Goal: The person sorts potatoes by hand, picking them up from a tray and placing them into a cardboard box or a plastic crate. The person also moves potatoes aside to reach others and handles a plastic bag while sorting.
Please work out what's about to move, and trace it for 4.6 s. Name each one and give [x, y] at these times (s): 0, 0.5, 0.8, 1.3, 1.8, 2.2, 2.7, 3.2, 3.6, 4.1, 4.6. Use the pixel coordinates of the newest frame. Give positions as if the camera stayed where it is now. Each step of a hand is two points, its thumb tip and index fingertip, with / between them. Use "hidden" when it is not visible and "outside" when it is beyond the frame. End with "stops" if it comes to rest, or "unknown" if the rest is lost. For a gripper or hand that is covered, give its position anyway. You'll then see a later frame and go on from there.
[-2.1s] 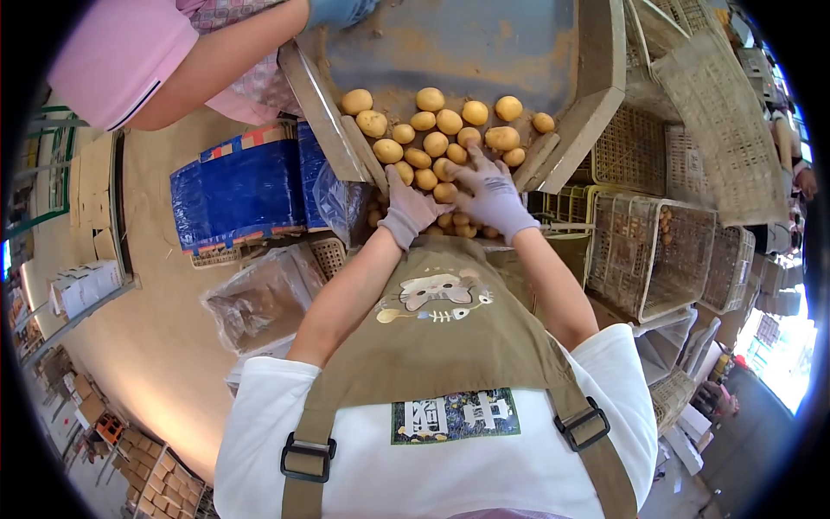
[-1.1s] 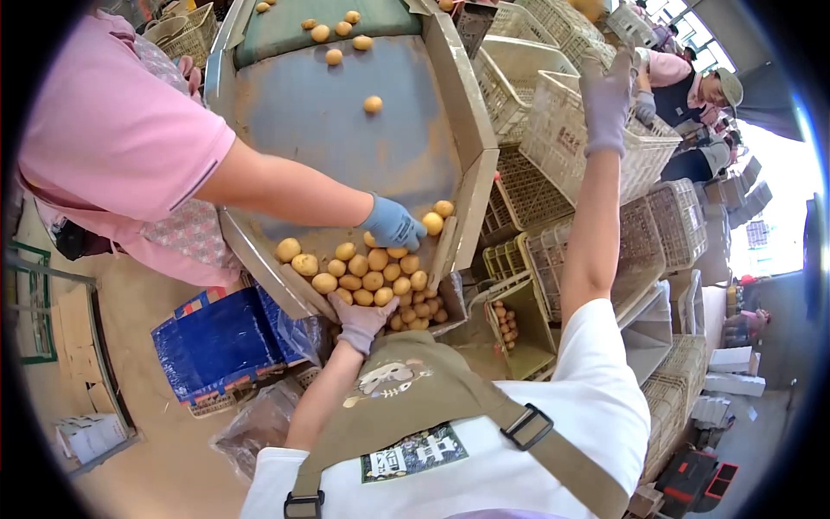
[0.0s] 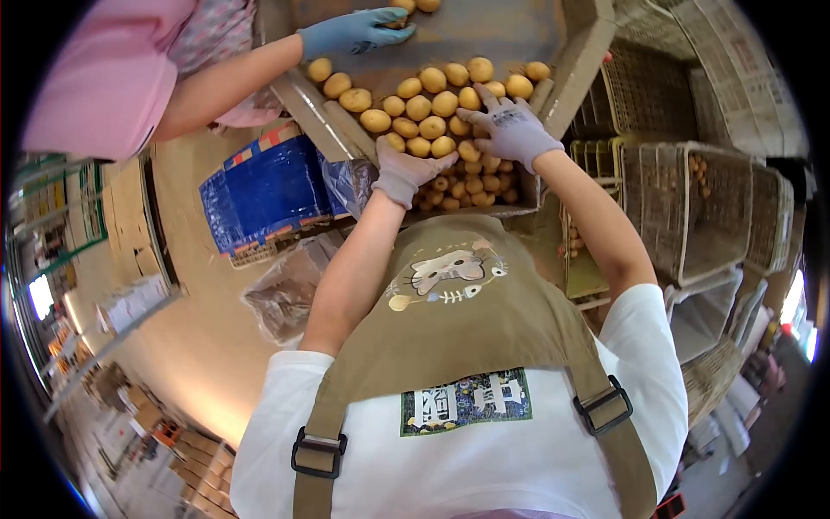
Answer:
small brownish potato: hidden hidden [434, 130] [405, 128] hidden hidden hidden hidden hidden hidden hidden
large yellow potato: hidden hidden hidden hidden hidden [425, 107] [380, 97] hidden hidden hidden hidden
left hand: [400, 116]/[432, 113] [383, 135]/[421, 119] [384, 138]/[423, 122] [386, 139]/[426, 125] [398, 137]/[427, 127] [387, 138]/[415, 138] [381, 137]/[424, 121] [387, 129]/[428, 116] [419, 139]/[432, 116] [387, 139]/[429, 124] [390, 138]/[436, 117]
right hand: [481, 140]/[465, 112] [468, 148]/[456, 122] [444, 142]/[432, 118] [406, 140]/[408, 115] [590, 105]/[589, 83] [424, 127]/[416, 100] [383, 108]/[374, 81] unknown

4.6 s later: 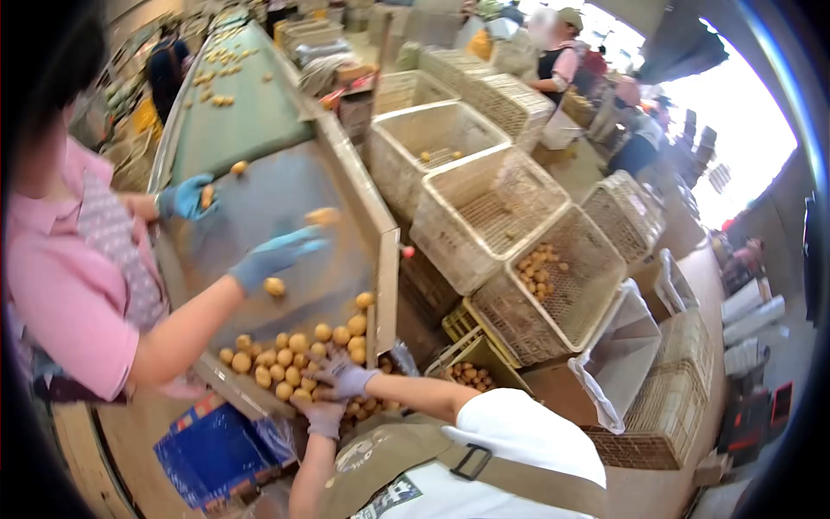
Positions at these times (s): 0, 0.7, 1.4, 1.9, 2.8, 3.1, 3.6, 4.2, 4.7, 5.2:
cardboard box with plastic liner: [256, 517] [256, 517] outside outside [282, 494] [306, 433] [348, 409] stops
oval brownish potato: hidden hidden hidden hidden hidden hidden hidden [311, 325] [304, 336] [413, 359]
left hand: [288, 392]/[313, 366] [307, 407]/[315, 396] [307, 516]/[300, 515] [321, 518]/outside [353, 482]/[351, 485] [394, 420]/[381, 410] [294, 405]/[318, 392] [277, 393]/[319, 373] [275, 391]/[313, 369] [276, 390]/[311, 369]
right hand: [324, 394]/[306, 372] [307, 395]/[283, 376] [304, 399]/[280, 381] [305, 397]/[280, 381] [301, 397]/[278, 381] [303, 395]/[279, 379] [301, 393]/[280, 375] [298, 377]/[291, 361] [312, 345]/[300, 327] [410, 366]/[403, 345]

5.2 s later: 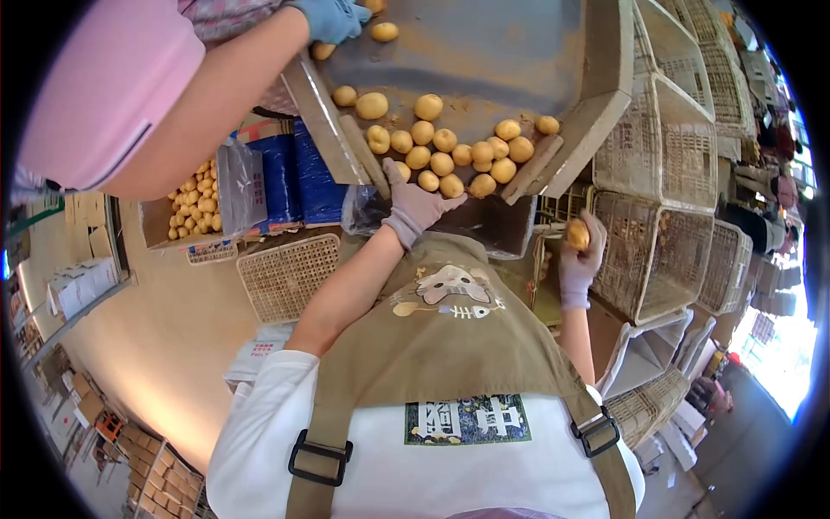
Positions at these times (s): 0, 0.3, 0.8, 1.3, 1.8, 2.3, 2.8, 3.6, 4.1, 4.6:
small brownish potato: hidden hidden hidden hidden hidden [402, 95] [561, 223] hidden hidden hidden
round yellow potato: hidden hidden hidden hidden hidden hidden hidden hidden [503, 127] [603, 100]
left hand: [386, 157]/[439, 153] [387, 158]/[440, 156] [392, 161]/[442, 153] [388, 163]/[435, 156] [411, 182]/[423, 174] [388, 174]/[429, 160] [395, 165]/[435, 153] [389, 163]/[441, 160] [391, 154]/[438, 146] [396, 149]/[438, 145]
right hand: [565, 235]/[580, 213] [501, 242]/[506, 211] [467, 209]/[474, 180] [555, 261]/[569, 243] [440, 160]/[429, 128] [394, 102]/[389, 72] [552, 232]/[571, 218] [422, 162]/[421, 141] [503, 139]/[504, 108] [633, 105]/[600, 85]

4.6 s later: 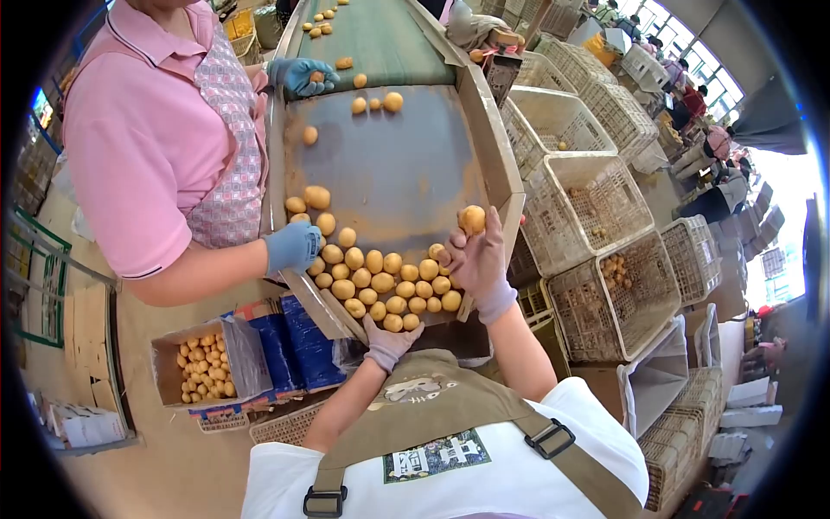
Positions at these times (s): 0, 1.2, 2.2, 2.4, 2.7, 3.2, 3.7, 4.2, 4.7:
large oval yellow potato: hidden hidden [351, 257] [351, 257] [351, 257] [318, 256] [366, 281] [505, 285] [607, 313]
right hand: [493, 209]/[466, 211] [510, 295]/[534, 268] [423, 323]/[419, 307] [428, 323]/[424, 304] [420, 293]/[418, 282] [343, 254]/[335, 232] [418, 274]/[406, 252] [513, 263]/[480, 257] [572, 287]/[548, 277]

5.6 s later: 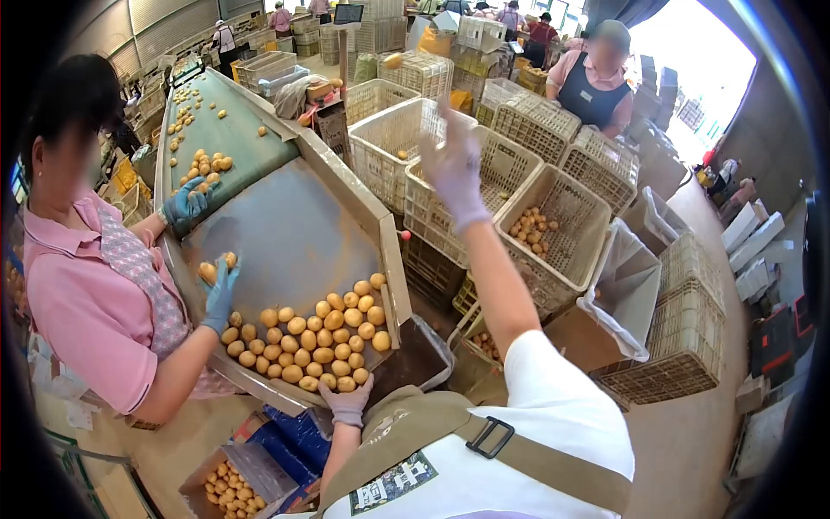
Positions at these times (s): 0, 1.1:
right hand: [421, 144]/[441, 109] [568, 220]/[611, 192]

